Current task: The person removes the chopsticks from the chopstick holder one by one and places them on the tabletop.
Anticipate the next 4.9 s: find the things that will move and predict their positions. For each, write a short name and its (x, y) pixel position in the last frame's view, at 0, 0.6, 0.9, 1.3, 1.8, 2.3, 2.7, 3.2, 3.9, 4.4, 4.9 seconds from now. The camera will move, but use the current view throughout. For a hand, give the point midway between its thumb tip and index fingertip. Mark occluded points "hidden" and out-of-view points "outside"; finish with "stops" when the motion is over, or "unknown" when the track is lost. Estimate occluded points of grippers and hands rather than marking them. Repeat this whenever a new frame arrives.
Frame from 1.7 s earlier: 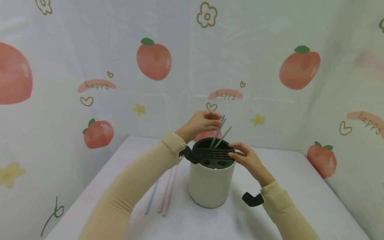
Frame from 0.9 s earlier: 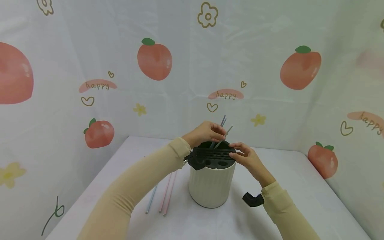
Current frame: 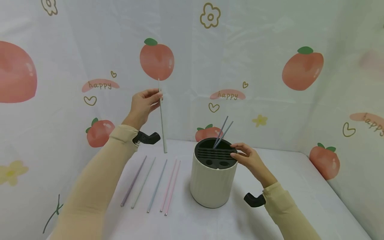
green chopstick: (163, 118) (141, 170) (138, 177) (137, 181) (138, 182) stops
left hand: (159, 92) (146, 144) (144, 155) (143, 161) (144, 164) (145, 166) (145, 167) (146, 167) (146, 167) (146, 162) (172, 117)

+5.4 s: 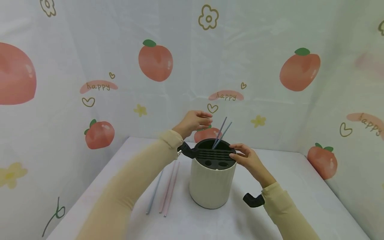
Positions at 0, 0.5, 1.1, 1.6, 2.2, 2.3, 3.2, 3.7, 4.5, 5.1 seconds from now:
purple chopstick: (220, 133) (220, 132) (210, 114) (161, 108) (126, 166) (124, 171) (127, 183) (127, 183) (125, 189) (125, 189)
left hand: (210, 118) (220, 133) (208, 101) (157, 89) (130, 149) (129, 157) (132, 170) (132, 171) (147, 137) (204, 114)

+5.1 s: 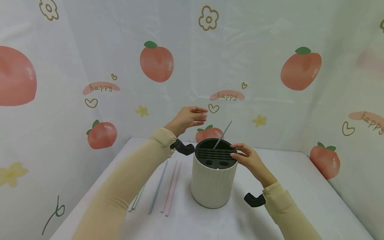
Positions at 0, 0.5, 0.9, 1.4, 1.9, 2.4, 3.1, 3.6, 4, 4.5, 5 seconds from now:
blue chopstick: (223, 135) (223, 135) (223, 134) (223, 135) (217, 126) (177, 105) (151, 167) (153, 182) (154, 185) stops
left hand: (205, 114) (220, 129) (222, 135) (221, 138) (217, 122) (173, 86) (154, 152) (155, 169) (157, 172) stops

